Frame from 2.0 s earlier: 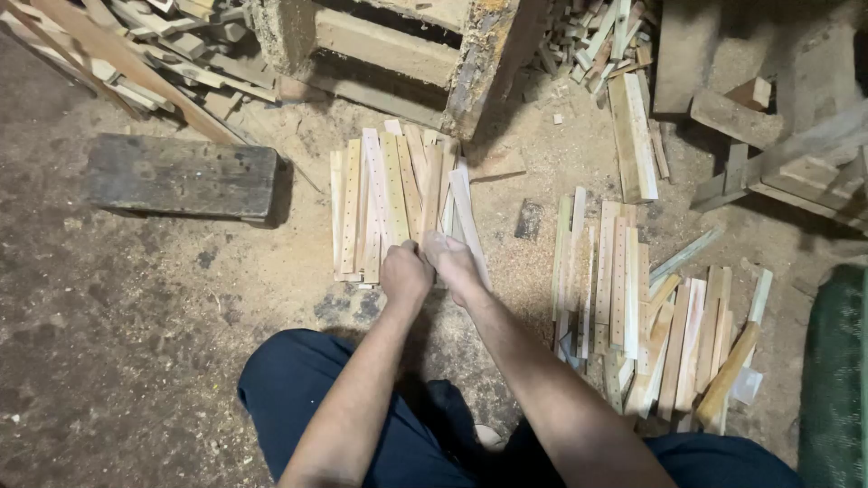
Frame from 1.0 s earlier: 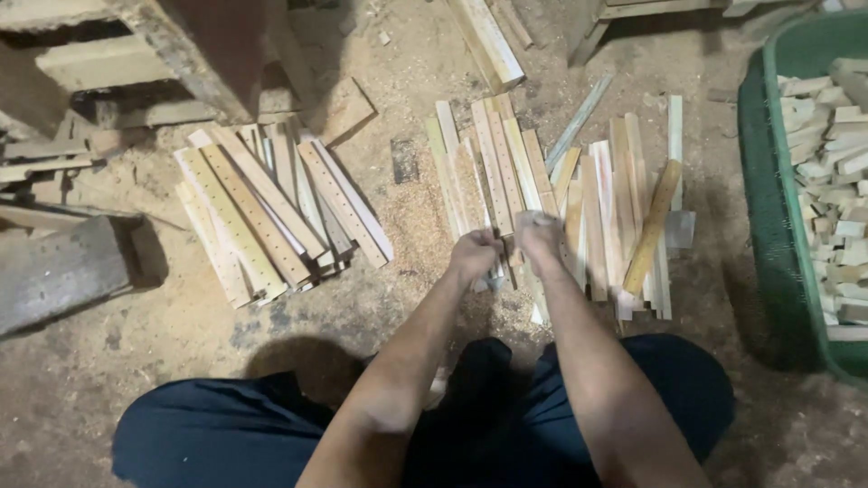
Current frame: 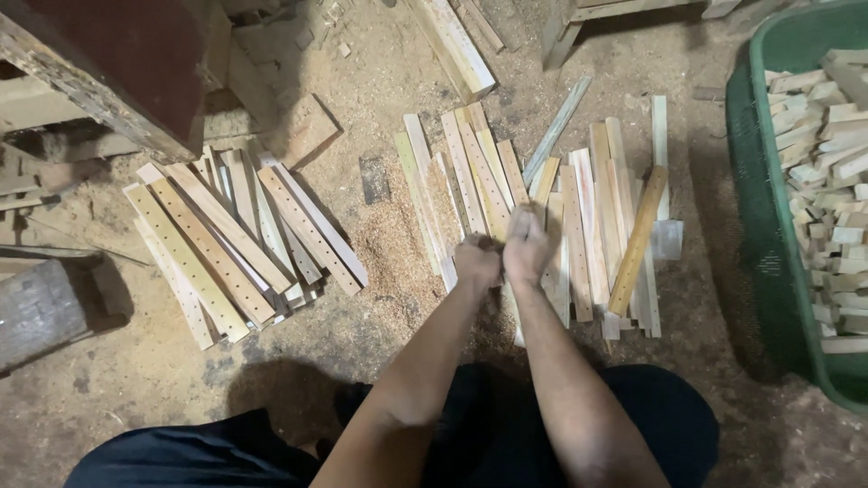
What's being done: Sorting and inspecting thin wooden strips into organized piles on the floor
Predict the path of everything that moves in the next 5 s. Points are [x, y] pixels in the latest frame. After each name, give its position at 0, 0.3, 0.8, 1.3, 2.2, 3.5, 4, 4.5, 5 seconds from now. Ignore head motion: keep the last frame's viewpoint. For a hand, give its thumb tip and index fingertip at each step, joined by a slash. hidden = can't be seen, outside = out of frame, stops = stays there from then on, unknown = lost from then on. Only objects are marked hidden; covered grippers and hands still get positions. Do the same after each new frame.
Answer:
pale wooden strip with holes: [467, 182] [467, 182] [465, 190] [464, 182] [371, 273] [358, 346] [354, 394] [326, 398] [341, 373]
small piece of sandpaper: [519, 222] [503, 231] [501, 230] [507, 221] hidden hidden hidden hidden hidden
left hand: [502, 249]/[499, 248] [487, 248]/[475, 246] [484, 252]/[485, 247] [483, 239]/[479, 235] [363, 377]/[364, 355] [308, 438]/[328, 464] [315, 438]/[334, 479] [315, 456]/outside [305, 428]/[337, 466]
right hand: [522, 209]/[517, 209] [509, 223]/[505, 222] [511, 221]/[509, 221] [521, 211]/[521, 213] [341, 357]/[317, 330] [335, 332]/[340, 318] [344, 325]/[339, 283] [307, 402]/[282, 364] [314, 433]/[290, 396]

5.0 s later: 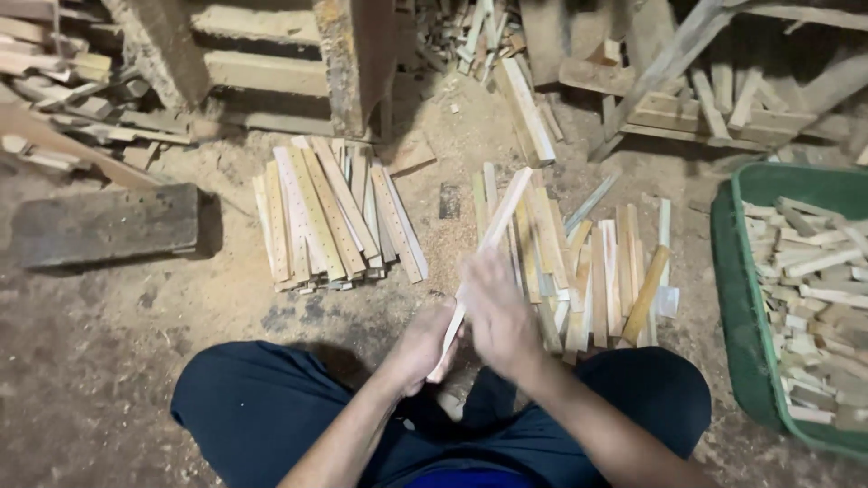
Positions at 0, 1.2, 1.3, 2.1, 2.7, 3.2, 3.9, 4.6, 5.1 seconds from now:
pale wooden strip with holes: [479, 271] [489, 285] [487, 282] [479, 270] [473, 266] [476, 277] [483, 283] [494, 285] [497, 274]
left hand: [448, 301]/[462, 336] [463, 356]/[474, 346] [459, 352]/[471, 344] [432, 285]/[450, 350] [432, 295]/[455, 322] [432, 311]/[450, 330] [443, 327]/[455, 354] [466, 343]/[459, 365] [464, 328]/[462, 351]
right hand: [476, 285]/[470, 255] [533, 223]/[525, 195] [514, 239]/[507, 211] [460, 303]/[450, 282] [459, 298]/[444, 275] [466, 302]/[454, 284] [505, 250]/[499, 225] [528, 231]/[532, 199] [502, 271]/[500, 244]

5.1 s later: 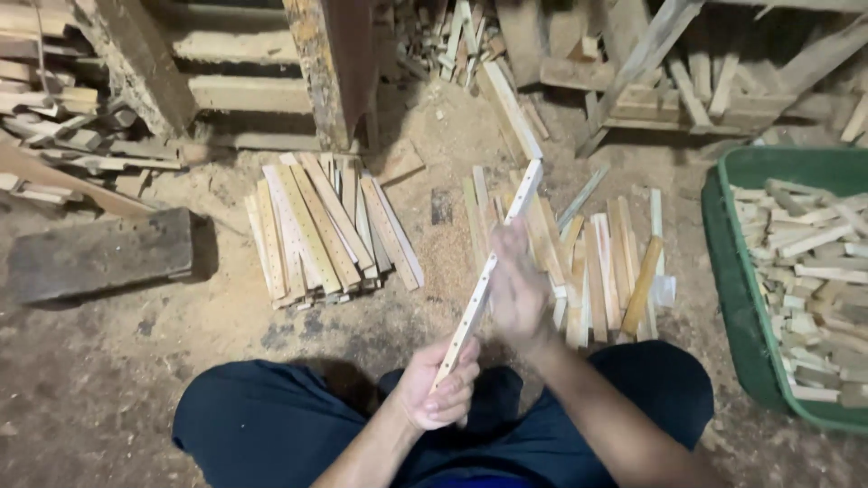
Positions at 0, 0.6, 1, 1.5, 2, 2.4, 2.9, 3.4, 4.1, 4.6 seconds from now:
pale wooden strip with holes: [487, 277] [476, 287] [481, 300] [421, 274] [470, 270] [482, 281] [486, 284] [489, 285] [484, 273] [483, 284]
left hand: [458, 332]/[456, 356] [440, 314]/[451, 350] [439, 326]/[439, 357] [427, 281]/[442, 265] [452, 333]/[466, 318] [462, 362]/[471, 349] [460, 361]/[469, 349] [461, 366]/[471, 354] [459, 352]/[466, 343] [446, 354]/[448, 355]
right hand: [492, 274]/[488, 247] [483, 276]/[467, 261] [538, 220]/[531, 202] [504, 267]/[502, 267] [463, 313]/[453, 289] [483, 266]/[475, 241] [487, 275]/[481, 246] [530, 221]/[526, 191] [465, 289]/[456, 265] [513, 241]/[509, 218]

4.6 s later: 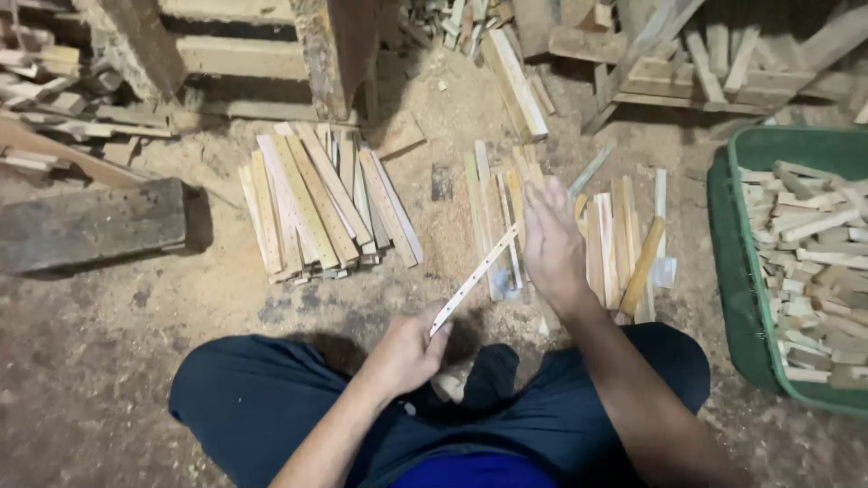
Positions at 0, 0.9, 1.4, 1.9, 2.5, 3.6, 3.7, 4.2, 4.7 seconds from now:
pale wooden strip with holes: [488, 262] [492, 253] [482, 245] [489, 261] [496, 266] [495, 257] [495, 261] [495, 253] [493, 242]
left hand: [449, 331]/[451, 332] [453, 320]/[457, 310] [461, 327]/[446, 314] [457, 334]/[446, 316] [459, 339]/[451, 329] [460, 331]/[463, 311] [456, 335]/[461, 309] [439, 320]/[438, 310] [440, 312]/[435, 295]
right hand: [520, 219]/[516, 195] [487, 250]/[490, 238] [476, 275]/[463, 252] [470, 283]/[453, 259] [521, 224]/[512, 200] [482, 265]/[469, 243] [492, 250]/[485, 226] [503, 248]/[492, 226] [474, 274]/[460, 255]

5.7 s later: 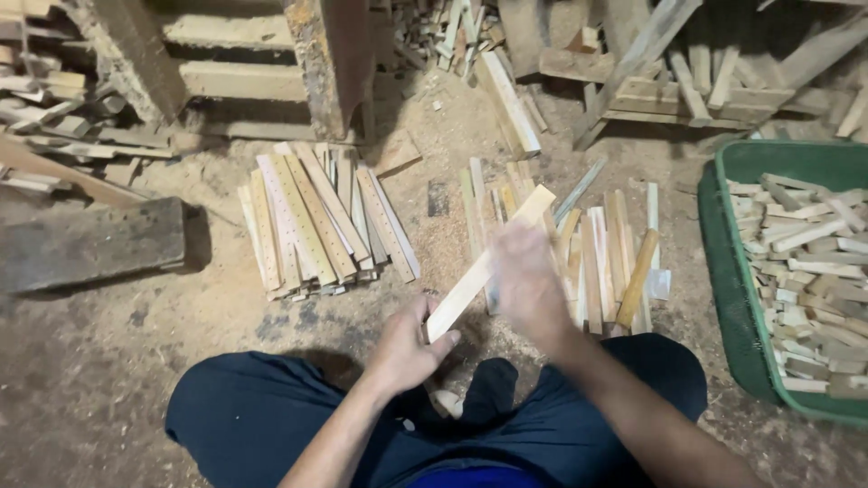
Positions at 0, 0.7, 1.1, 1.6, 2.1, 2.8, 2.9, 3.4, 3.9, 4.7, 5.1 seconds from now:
pale wooden strip with holes: [488, 264] [481, 253] [495, 265] [490, 258] [495, 257] [480, 286] [481, 288] [471, 282] [365, 241] [317, 184] [324, 178]
small piece of sandpaper: hidden hidden hidden hidden hidden hidden hidden hidden hidden [388, 232] [550, 234]
left hand: [455, 337]/[438, 322] [451, 335]/[447, 311] [446, 332]/[449, 314] [425, 320]/[425, 302] [437, 320]/[433, 297] [459, 320]/[460, 358] [461, 323]/[456, 360] [446, 319]/[439, 360] [380, 284]/[383, 275] [367, 240]/[356, 237] [503, 256]/[501, 257]
right hand: [497, 266]/[489, 239] [459, 312]/[445, 288] [498, 265]/[483, 244] [513, 237]/[515, 242] [462, 299]/[450, 278] [478, 287]/[466, 266] [483, 288]/[474, 263] [497, 253]/[490, 227] [396, 249]/[391, 245] [387, 229]/[389, 236] [542, 228]/[536, 232]

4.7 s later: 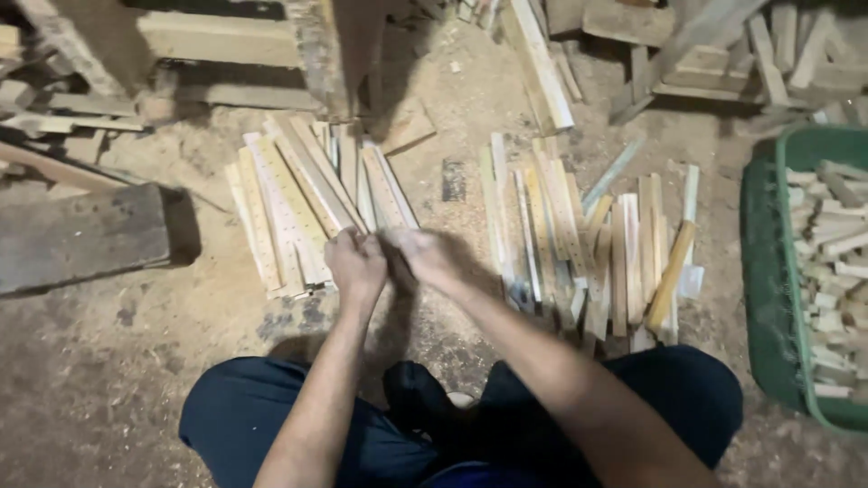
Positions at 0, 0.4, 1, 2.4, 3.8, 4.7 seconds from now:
yellow wooden strip: [540, 228] [540, 228] [542, 217] [516, 234] [532, 294] [523, 282]
small piece of sandpaper: [399, 239] [578, 228] [571, 244] hidden hidden hidden
left hand: [374, 240]/[362, 235] [522, 247]/[519, 248] [551, 274]/[535, 257] [483, 312]/[478, 295] [488, 370]/[490, 344] [465, 328]/[482, 350]
right hand: [398, 238]/[400, 240] [570, 222]/[562, 224] [558, 236]/[557, 244] [493, 265]/[479, 237] [546, 237]/[539, 200] [517, 284]/[498, 255]

